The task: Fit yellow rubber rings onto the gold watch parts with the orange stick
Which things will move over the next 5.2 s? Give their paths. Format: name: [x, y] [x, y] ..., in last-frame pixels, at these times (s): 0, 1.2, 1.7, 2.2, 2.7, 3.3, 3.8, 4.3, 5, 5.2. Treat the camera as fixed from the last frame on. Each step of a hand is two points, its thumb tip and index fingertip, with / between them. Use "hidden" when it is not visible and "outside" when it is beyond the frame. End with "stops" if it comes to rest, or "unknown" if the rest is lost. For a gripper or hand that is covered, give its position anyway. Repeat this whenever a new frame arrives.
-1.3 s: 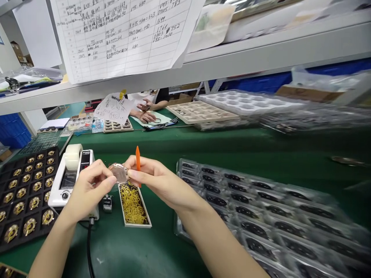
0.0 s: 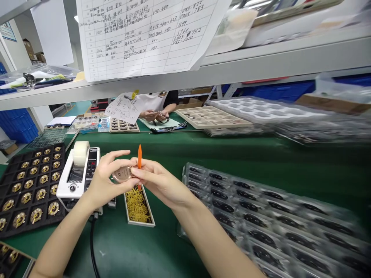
orange stick: [140, 166] [147, 151] [146, 148] [172, 172] [148, 185] [158, 177] [179, 179] [131, 188] [150, 166] [142, 166]
gold watch case: [122, 173] hidden hidden [218, 158] stops
gold watch case: hidden hidden [42, 142] [109, 156] [105, 159] [116, 163] [113, 165] [113, 167] [117, 164] [107, 158]
left hand: [136, 180]/[138, 167] [29, 164]/[25, 163] [44, 143]/[43, 142] [109, 156]/[110, 142] [106, 155]/[106, 144] [121, 165]/[116, 150] [120, 164]/[118, 155] [119, 166]/[119, 161] [119, 170]/[120, 156] [113, 163]/[112, 152]
right hand: [130, 170]/[130, 174] [145, 153]/[144, 157] [140, 148]/[140, 159] [149, 166]/[136, 170] [131, 178]/[117, 183] [132, 167]/[128, 166] [145, 164]/[137, 162] [129, 171]/[119, 173] [129, 170]/[131, 175] [140, 172]/[146, 176]

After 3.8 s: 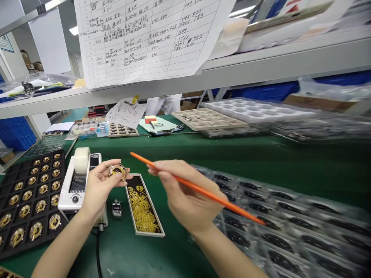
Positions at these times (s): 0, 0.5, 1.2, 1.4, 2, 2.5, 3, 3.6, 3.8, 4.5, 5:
orange stick: [194, 188] [140, 198] [157, 173] [147, 172] [221, 186] [221, 187] [217, 178] [169, 171] [163, 173] [163, 173] [159, 175]
gold watch case: [118, 173] [118, 175] [121, 172] [111, 166] [126, 173] [124, 172] [121, 170] [137, 175] stops
left hand: [126, 172]/[122, 162] [124, 174]/[124, 168] [124, 178]/[124, 162] [117, 170]/[115, 158] [136, 175]/[127, 164] [135, 175]/[124, 163] [125, 171]/[119, 160] [136, 179]/[134, 162] [138, 182]/[137, 164] [140, 184]/[140, 166] [142, 183]/[138, 169]
right hand: [154, 172]/[145, 170] [136, 180]/[126, 182] [135, 177]/[138, 183] [146, 178]/[152, 183] [221, 189]/[223, 186] [225, 193]/[222, 185] [212, 180]/[213, 173] [146, 171]/[148, 178] [142, 174]/[143, 182] stops

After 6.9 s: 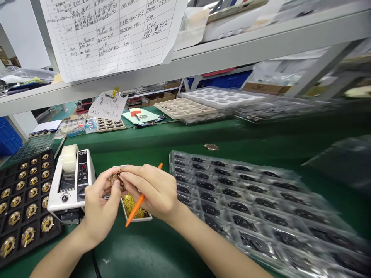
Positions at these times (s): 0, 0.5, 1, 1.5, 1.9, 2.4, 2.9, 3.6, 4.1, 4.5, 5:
orange stick: [142, 198] [146, 201] [143, 198] [151, 199] [149, 198] [146, 189] [200, 192] [172, 192] [180, 187] [260, 177] [175, 178]
gold watch case: [116, 180] [118, 181] [116, 178] [114, 183] [112, 182] [113, 179] [108, 172] [108, 172] [111, 168] [119, 172] [110, 170]
left hand: [118, 180]/[122, 169] [120, 182]/[123, 171] [119, 179]/[120, 172] [125, 183]/[117, 183] [121, 186]/[115, 187] [124, 182]/[117, 185] [110, 168]/[116, 167] [109, 168]/[116, 165] [109, 169]/[117, 164] [124, 183]/[133, 177] [109, 172]/[110, 171]
right hand: [126, 177]/[120, 180] [128, 179]/[122, 181] [127, 177]/[124, 180] [127, 180]/[125, 186] [123, 182]/[132, 195] [122, 178]/[131, 190] [168, 165]/[147, 182] [143, 173]/[138, 186] [148, 168]/[145, 184] [213, 146]/[182, 167] [150, 160]/[153, 190]

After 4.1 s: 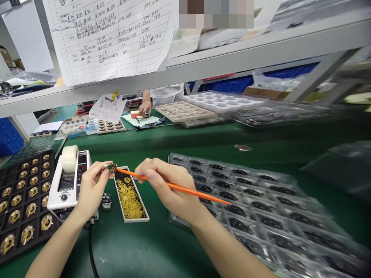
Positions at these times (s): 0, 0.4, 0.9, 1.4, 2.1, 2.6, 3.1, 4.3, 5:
orange stick: [173, 186] [243, 177] [169, 178] [146, 204] [159, 212] [162, 220] [161, 229] [177, 227] [177, 152]
gold watch case: [110, 168] [120, 172] [110, 171] [112, 205] [130, 209] [144, 224] [156, 243] [160, 244] [148, 168]
left hand: [108, 169]/[115, 165] [122, 183]/[131, 178] [108, 172]/[109, 171] [107, 201]/[115, 195] [66, 222]/[74, 226] [91, 218]/[92, 232] [135, 235]/[137, 249] [104, 243]/[108, 233] unknown
right hand: [144, 169]/[142, 183] [202, 148]/[175, 167] [145, 161]/[149, 189] [114, 202]/[122, 213] [137, 207]/[140, 214] [149, 220]/[151, 226] [154, 237]/[155, 240] [161, 224]/[159, 235] [163, 153]/[166, 164]

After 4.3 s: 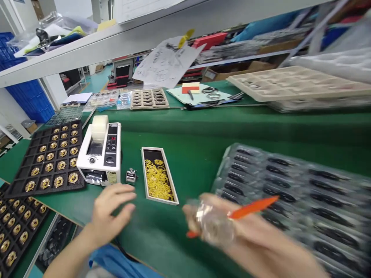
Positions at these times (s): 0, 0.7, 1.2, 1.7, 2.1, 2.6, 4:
orange stick: [235, 215] [269, 129] [264, 192] [214, 215] [189, 230] [213, 221] [220, 129]
gold watch case: [213, 224] [216, 140] [216, 140] [216, 140] [216, 140] [216, 140] [230, 137]
gold watch case: hidden hidden [145, 191] [154, 180] [154, 180] [164, 187] [150, 191]
right hand: [209, 207]/[198, 215] [237, 129]/[235, 145] [248, 185]/[218, 191] [187, 202]/[177, 201] [178, 221]/[162, 215] [187, 204]/[177, 199] [218, 138]/[218, 135]

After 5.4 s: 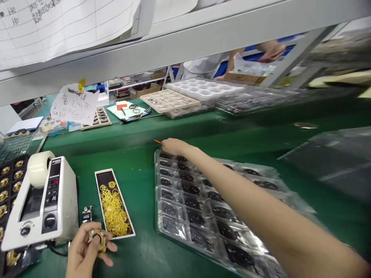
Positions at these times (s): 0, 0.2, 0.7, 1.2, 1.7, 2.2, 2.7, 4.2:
orange stick: [159, 142] [152, 144] [154, 199] [147, 259] [123, 251] [123, 251] [128, 231] [177, 201]
gold watch case: hidden [98, 236] [91, 225] [96, 231] [110, 242] [109, 240] [91, 225] [101, 235]
right hand: [158, 152]/[159, 148] [150, 152]/[153, 148] [141, 187]/[128, 188] [136, 248]/[121, 250] [117, 233]/[115, 236] [117, 244]/[119, 254] [129, 231]/[125, 234] [175, 204]/[178, 213]

